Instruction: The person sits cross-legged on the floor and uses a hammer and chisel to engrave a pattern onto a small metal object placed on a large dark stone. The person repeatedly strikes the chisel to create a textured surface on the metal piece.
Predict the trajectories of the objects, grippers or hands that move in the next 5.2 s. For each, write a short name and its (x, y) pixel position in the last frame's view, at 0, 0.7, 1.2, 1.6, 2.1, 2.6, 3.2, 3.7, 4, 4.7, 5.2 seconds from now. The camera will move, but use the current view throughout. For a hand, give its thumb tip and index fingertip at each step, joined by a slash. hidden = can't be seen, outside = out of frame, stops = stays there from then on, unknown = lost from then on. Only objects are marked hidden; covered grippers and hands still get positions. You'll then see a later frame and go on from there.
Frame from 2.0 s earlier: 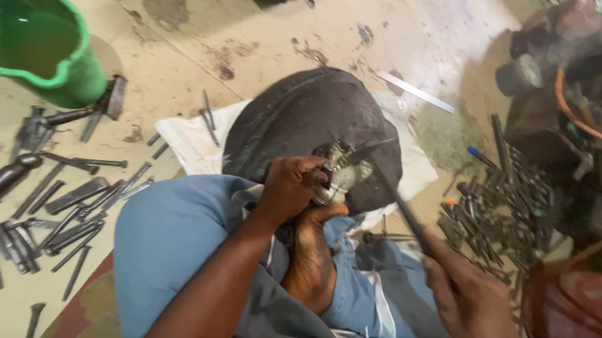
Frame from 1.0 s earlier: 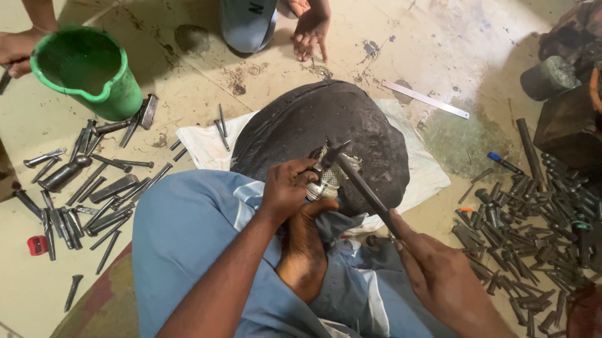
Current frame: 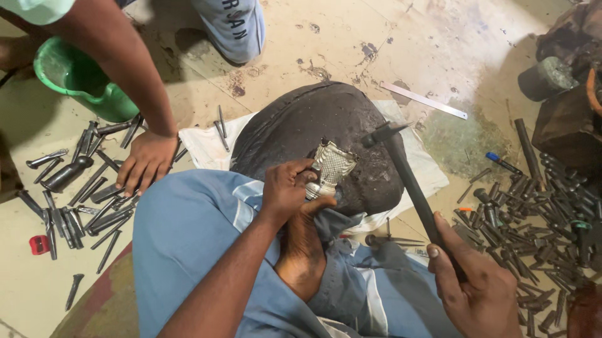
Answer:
hammer with dark handle: (416, 194) (392, 211) (416, 200) (481, 171) (348, 132) (311, 131) (402, 154) (416, 185) (419, 195) (400, 204) hidden
small steel chisel: (312, 173) (311, 170) (315, 172) (279, 159) (295, 164) (291, 162) (303, 155) (318, 164) (326, 170) (328, 172) (326, 175)
patterned silver metal ornament: (329, 169) (329, 169) (329, 169) (329, 169) (325, 172) (317, 173) (316, 164) stops
left hand: (308, 171)/(317, 161) (309, 173)/(311, 162) (312, 171)/(315, 163) (286, 157)/(286, 155) (300, 167)/(301, 162) (297, 165)/(301, 161) (306, 165)/(310, 157) (321, 174)/(325, 169) (326, 176)/(329, 164) stops
right hand: (438, 252)/(445, 217) (412, 260)/(415, 228) (434, 254)/(441, 220) (430, 224)/(444, 198) (347, 167)/(351, 149) (337, 159)/(329, 139) (410, 204)/(414, 196) (428, 249)/(437, 215) (442, 252)/(451, 218) (422, 264)/(425, 228) (471, 253)/(489, 215)

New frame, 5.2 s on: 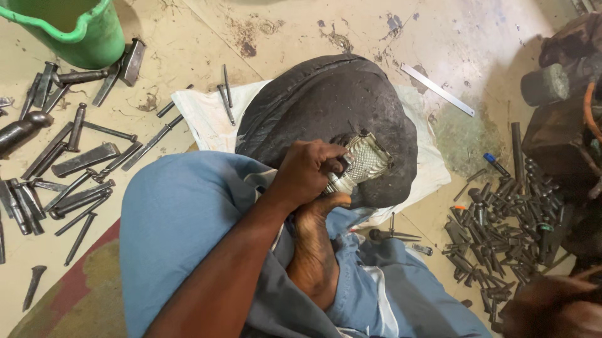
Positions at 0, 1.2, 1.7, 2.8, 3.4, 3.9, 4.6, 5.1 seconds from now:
hammer with dark handle: hidden (406, 216) (448, 209) (490, 197) (462, 208) (435, 216) (397, 228) (418, 218)
small steel chisel: (342, 163) (335, 158) (329, 158) (329, 158) (330, 158) (333, 163) stops
left hand: (338, 164)/(347, 148) (331, 153)/(341, 146) (330, 154)/(334, 147) (330, 155)/(333, 147) (325, 158)/(331, 148) (338, 172)/(334, 151) (347, 187)/(339, 155) (347, 189)/(339, 157)
right hand: (500, 270)/(529, 236) (432, 275)/(441, 244) (465, 281)/(478, 244) (490, 285)/(498, 251) (466, 276)/(486, 243) (457, 284)/(465, 271) (411, 279)/(414, 246) (428, 271)/(442, 247)

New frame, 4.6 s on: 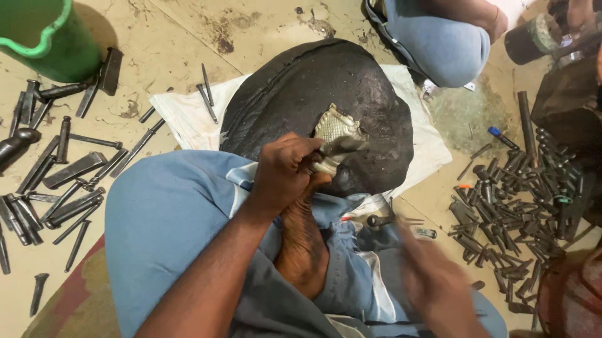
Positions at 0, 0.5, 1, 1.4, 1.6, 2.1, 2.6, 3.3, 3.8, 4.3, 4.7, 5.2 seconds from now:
hammer with dark handle: (390, 211) (416, 198) (497, 217) (389, 204) (463, 214) (388, 213) (440, 226) (403, 224) (419, 226) (399, 210) (420, 246) (420, 246)
small steel chisel: (316, 153) (319, 155) (320, 158) (320, 160) (319, 161) (322, 160) (325, 164) hidden hidden (277, 122) (265, 136) (300, 150)
patterned silver metal ornament: (334, 138) (334, 138) (334, 138) (334, 138) (334, 138) (334, 138) (334, 138) (334, 138) (334, 138) (334, 138) (334, 138) (335, 152)
left hand: (333, 174)/(321, 143) (334, 176)/(322, 145) (330, 179)/(325, 146) (324, 180)/(323, 150) (322, 178)/(322, 149) (324, 177)/(322, 151) (324, 178)/(325, 156) (310, 178)/(332, 162) (321, 172)/(336, 163) (274, 133)/(279, 123) (271, 140)/(264, 139) (303, 157)/(297, 146)
right hand: (408, 262)/(408, 229) (423, 253)/(435, 227) (422, 260)/(439, 232) (392, 262)/(402, 233) (431, 264)/(444, 240) (382, 267)/(394, 244) (397, 272)/(420, 254) (386, 265)/(400, 247) (393, 268)/(412, 252) (384, 258)/(383, 239) (386, 149)/(392, 130) (331, 133)/(340, 119)

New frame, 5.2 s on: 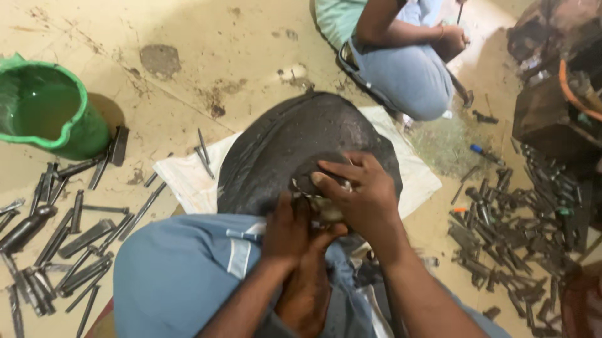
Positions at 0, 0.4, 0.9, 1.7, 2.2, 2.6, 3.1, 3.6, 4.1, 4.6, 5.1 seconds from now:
hammer with dark handle: (376, 291) (376, 291) (376, 291) (376, 291) (376, 291) (376, 291) (376, 291) (412, 232) (475, 259) (565, 278) (505, 251)
small steel chisel: (294, 195) (273, 182) hidden hidden (301, 185) (328, 206) (291, 183) (318, 176) (339, 185) (338, 183) (333, 173)
patterned silver metal ornament: (322, 197) (297, 200) (325, 210) (344, 216) (341, 222) (355, 221) (335, 221) stops
left hand: (297, 202)/(291, 192) (271, 181)/(283, 173) (307, 192)/(305, 189) (340, 239)/(349, 228) (303, 191)/(300, 185) (326, 209)/(326, 200) (290, 188)/(293, 183) (320, 185)/(321, 176) (336, 196)/(335, 191) (334, 192)/(332, 186) (332, 183)/(335, 178)
right hand: (319, 178)/(326, 164) (311, 199)/(321, 153) (351, 215)/(348, 224) (358, 229)/(361, 214) (346, 224)/(345, 212) (352, 240)/(340, 219) (340, 250)/(338, 221) (372, 268)/(384, 236) (403, 294)/(404, 273) (407, 305)/(417, 274) (404, 312)/(414, 274)

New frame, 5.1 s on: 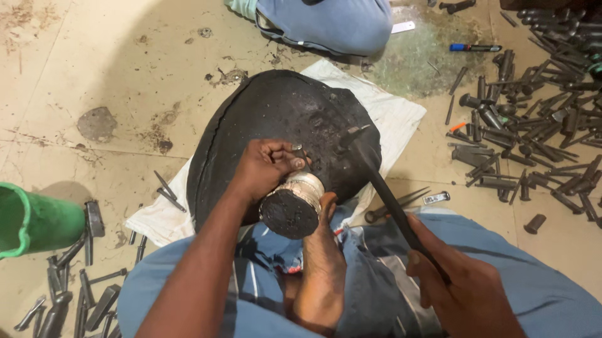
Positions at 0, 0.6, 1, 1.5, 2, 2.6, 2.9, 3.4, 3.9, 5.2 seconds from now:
hammer with dark handle: (393, 205) (381, 187) (381, 189) (386, 191) (407, 192) (364, 199) (525, 177) (374, 211) (403, 222) (372, 228)
small steel chisel: (298, 151) (307, 161) (308, 161) (307, 161) (313, 163) (314, 168) (316, 167) (317, 169) (313, 167) (253, 171)
left hand: (301, 163)/(303, 155) (308, 172)/(309, 164) (307, 172)/(310, 161) (305, 171)/(306, 164) (312, 174)/(312, 165) (311, 174)/(314, 164) (313, 176)/(317, 165) (313, 177)/(317, 167) (309, 176)/(313, 166) (266, 174)/(255, 168)
right hand: (415, 263)/(416, 220) (417, 255)/(417, 211) (411, 255)/(411, 207) (411, 244)/(418, 201) (431, 263)/(438, 225) (410, 261)/(413, 228) (439, 271)/(439, 249) (396, 269)/(406, 233) (406, 302)/(416, 271) (392, 282)/(393, 258)

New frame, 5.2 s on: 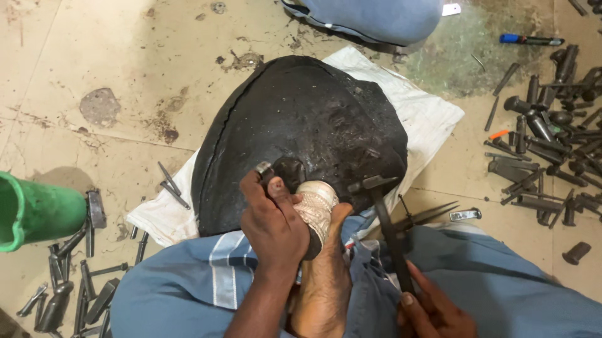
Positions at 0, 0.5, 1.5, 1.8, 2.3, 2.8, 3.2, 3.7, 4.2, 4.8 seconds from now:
hammer with dark handle: (392, 242) (388, 255) stops
small steel chisel: (264, 173) (291, 172) (294, 152) (302, 150) (305, 150) (304, 150) (298, 150) (295, 152) (288, 155) (279, 161)
patterned silver metal ornament: (309, 216) (317, 212) (329, 213) (335, 214) (339, 214) (336, 214) (332, 214) (328, 215) (319, 217) (309, 218)
metal divider compass: hidden (408, 220) (383, 192) (366, 190) (365, 196) (373, 200) (360, 194) (369, 218) (360, 211) (350, 213)
left hand: (279, 177)/(267, 168) (296, 180)/(289, 170) (297, 154)/(305, 154) (302, 156)/(310, 149) (306, 154)/(314, 148) (305, 153)/(310, 145) (300, 152)/(308, 153) (298, 152)/(307, 156) (291, 156)/(297, 159) (281, 157)/(287, 162)
right hand: (406, 296)/(409, 269) (427, 216)/(431, 206) (457, 222)/(403, 196) (438, 219)/(390, 191) (438, 226)/(383, 196) (449, 235)/(393, 198) (432, 236)/(379, 200) (424, 263)/(385, 221) (413, 271)/(374, 221) (392, 267)/(355, 222)

